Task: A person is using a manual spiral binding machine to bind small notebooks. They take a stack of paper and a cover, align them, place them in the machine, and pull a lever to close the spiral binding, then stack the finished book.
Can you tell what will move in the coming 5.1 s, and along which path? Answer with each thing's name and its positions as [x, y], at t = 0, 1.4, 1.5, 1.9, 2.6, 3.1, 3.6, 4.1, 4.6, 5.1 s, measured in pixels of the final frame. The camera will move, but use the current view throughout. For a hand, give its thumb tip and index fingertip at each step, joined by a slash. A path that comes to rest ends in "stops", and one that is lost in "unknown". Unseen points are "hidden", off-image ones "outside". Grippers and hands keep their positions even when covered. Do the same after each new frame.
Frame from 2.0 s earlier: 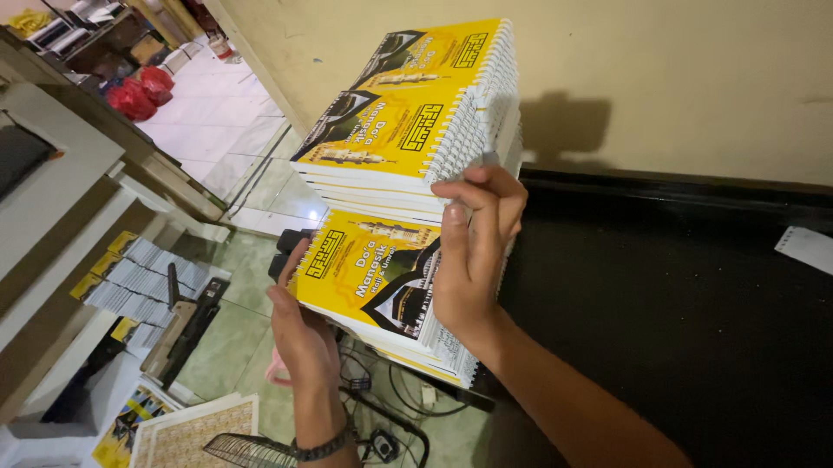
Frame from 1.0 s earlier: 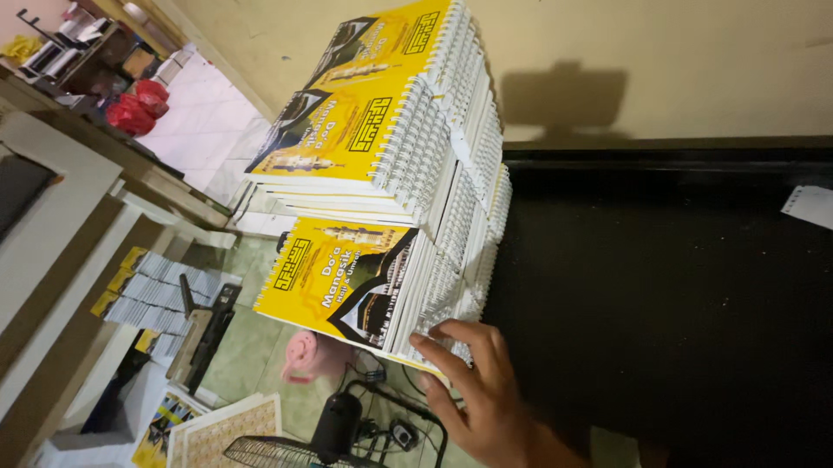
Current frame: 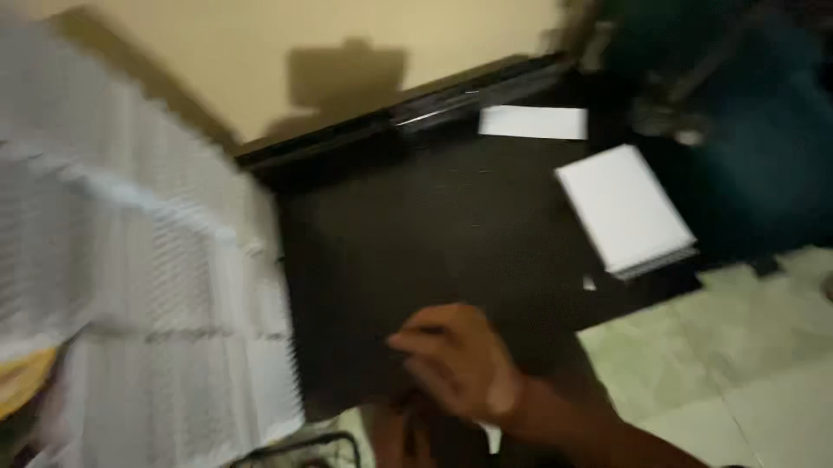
yellow spiral notebook with white inside cover: [625, 211] [484, 334] [470, 336] [475, 333] [486, 329] [481, 331] [479, 329] [472, 277] [452, 255] [454, 256]
right hand: [419, 360]/[403, 340] [517, 365]/[499, 343] [486, 385]/[471, 343] [526, 335]/[490, 309] [532, 337]/[500, 306] [533, 338]/[505, 303] [514, 350]/[485, 306] [458, 218]/[450, 200] [497, 262]/[494, 240] [490, 310]/[495, 251]

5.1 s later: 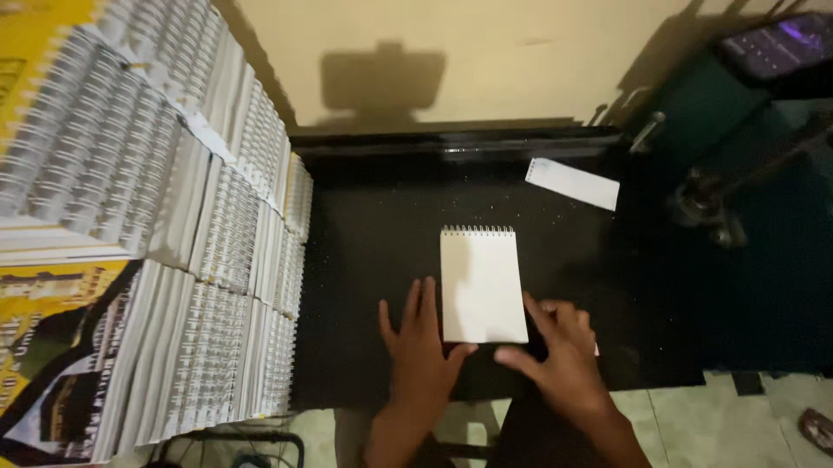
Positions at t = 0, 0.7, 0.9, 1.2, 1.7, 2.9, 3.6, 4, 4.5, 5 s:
yellow spiral notebook with white inside cover: [482, 286] [482, 200] [484, 201] [485, 199] [485, 199] [484, 202] [482, 203] [488, 211] [502, 232] [472, 219]
left hand: [472, 344]/[435, 280] [484, 242]/[439, 188] [482, 242]/[439, 189] [485, 244]/[443, 191] [482, 243]/[443, 188] [481, 242]/[441, 193] [473, 233]/[436, 200] [462, 217]/[444, 193] [474, 232]/[474, 217] [454, 229]/[429, 199]
right hand: [504, 347]/[523, 293] [496, 250]/[516, 208] [498, 246]/[517, 208] [499, 247]/[518, 209] [501, 246]/[519, 208] [501, 247]/[516, 209] [509, 236]/[519, 219] [514, 234]/[531, 200] [516, 242]/[515, 222] [505, 239]/[514, 216]

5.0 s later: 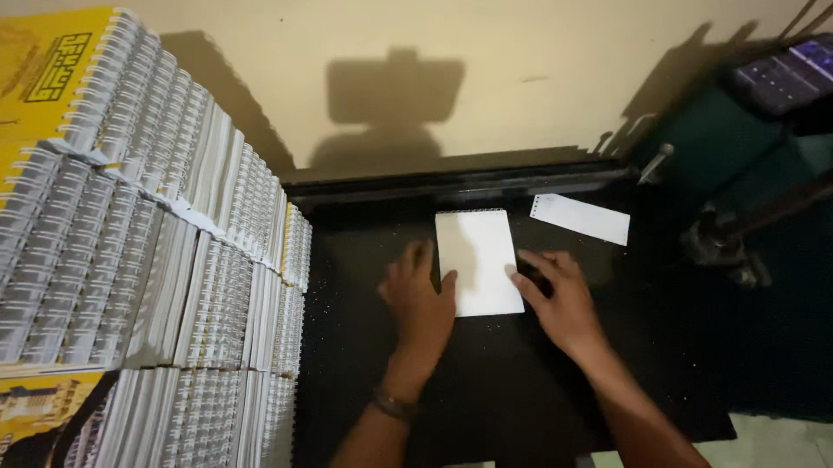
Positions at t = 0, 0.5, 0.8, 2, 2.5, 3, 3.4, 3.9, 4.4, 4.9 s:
yellow spiral notebook with white inside cover: [478, 263] [478, 241] [480, 240] [505, 299] [504, 270] [491, 264] [502, 266] [449, 236] [477, 266] [478, 272]
left hand: [459, 276]/[432, 244] [464, 287]/[436, 237] [465, 286]/[441, 241] [466, 283]/[467, 270] [487, 294]/[460, 239] [477, 279]/[470, 257] [490, 297]/[480, 259] [425, 262]/[414, 233] [430, 281]/[430, 252] [466, 286]/[429, 246]
right hand: [514, 282]/[522, 256] [502, 288]/[518, 249] [505, 287]/[517, 249] [526, 302]/[551, 271] [517, 276]/[517, 268] [491, 305]/[544, 224] [516, 280]/[553, 232] [577, 263]/[565, 275] [542, 284]/[546, 248] [518, 277]/[533, 247]

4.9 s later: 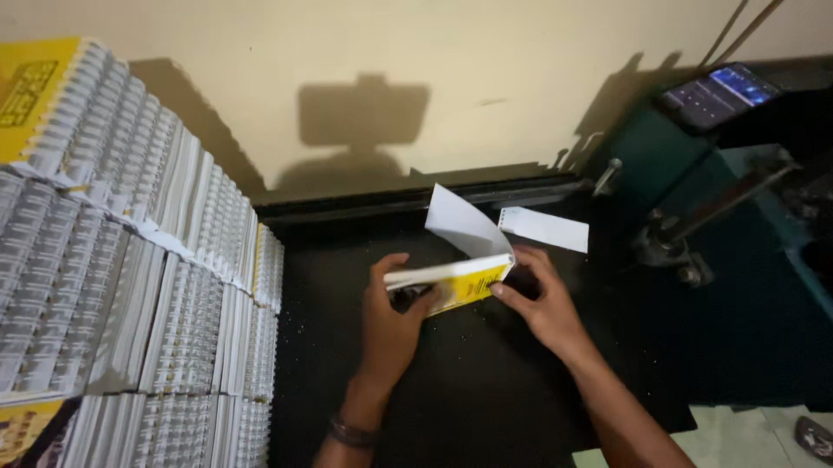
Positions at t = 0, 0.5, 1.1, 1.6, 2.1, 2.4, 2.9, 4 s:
yellow spiral notebook with white inside cover: [450, 282] [452, 279] [458, 280] [464, 269] [473, 261] [484, 352] outside outside
left hand: [439, 295]/[402, 258] [438, 298]/[373, 237] [425, 292]/[410, 266] [425, 289]/[416, 267] [429, 297]/[416, 276] [424, 455]/[392, 428] outside outside
right hand: [489, 285]/[502, 256] [504, 281]/[504, 264] [499, 289]/[503, 266] [506, 277]/[510, 251] [512, 282]/[519, 257] [500, 348]/[479, 321] outside/[430, 406] outside

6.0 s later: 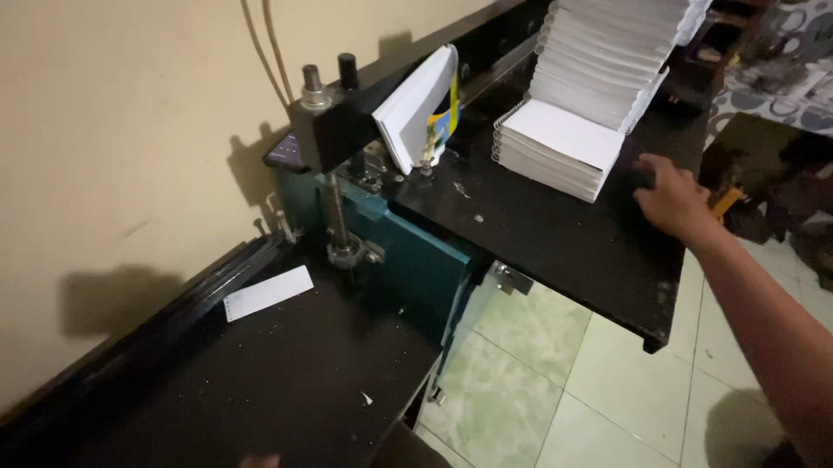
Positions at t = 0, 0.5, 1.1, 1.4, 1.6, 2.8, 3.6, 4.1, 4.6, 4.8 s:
small stack of white spiral notebooks: [557, 147] [543, 143] [559, 151] [557, 205] [559, 220] [564, 246] [430, 326] [325, 316] [329, 341] [329, 341]
left hand: [297, 467]/[297, 442] [482, 191]/[477, 159] [506, 173]/[502, 160] [527, 295]/[507, 255] [522, 297]/[493, 267] [526, 360]/[537, 301] outside/[292, 448] outside outside outside
right hand: [636, 191]/[637, 157] [607, 185]/[612, 144] [608, 189]/[605, 147] [600, 196]/[584, 165] [637, 173]/[627, 146] [555, 339]/[574, 257] [347, 295]/[312, 252] [387, 337]/[349, 316] [401, 368]/[384, 342] [395, 364]/[379, 351]

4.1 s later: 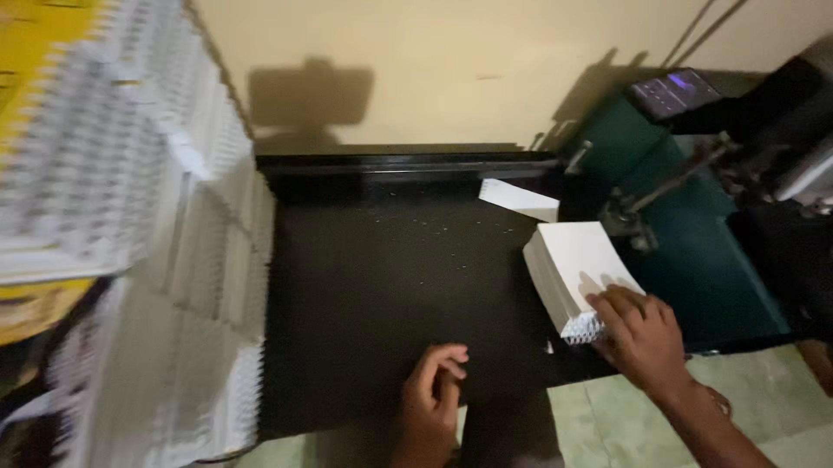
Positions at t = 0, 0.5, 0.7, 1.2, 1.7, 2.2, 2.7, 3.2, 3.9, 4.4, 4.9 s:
small stack of white spiral notebooks: [581, 277] [600, 308] stops
white spiral notebook: hidden [607, 297] [607, 298] [541, 386] [409, 358] [416, 360] [423, 370] [421, 365] [428, 308] [423, 309] [419, 229]
left hand: [446, 373]/[464, 352] [443, 373]/[461, 358] [441, 369]/[457, 359] [533, 389]/[516, 324] [398, 370]/[395, 348] [419, 375]/[407, 328] [433, 386]/[417, 328] [421, 374]/[397, 314] [396, 340]/[361, 307] [416, 372]/[376, 319] [413, 274]/[384, 228]
right hand: [601, 335]/[597, 293] [619, 378]/[630, 346] [618, 370]/[618, 349] [586, 374]/[571, 344] [444, 356]/[416, 322] [458, 361]/[435, 336] [456, 361]/[447, 354] [447, 379]/[431, 335] [473, 281]/[469, 262] [451, 367]/[462, 316] [439, 276]/[454, 240]

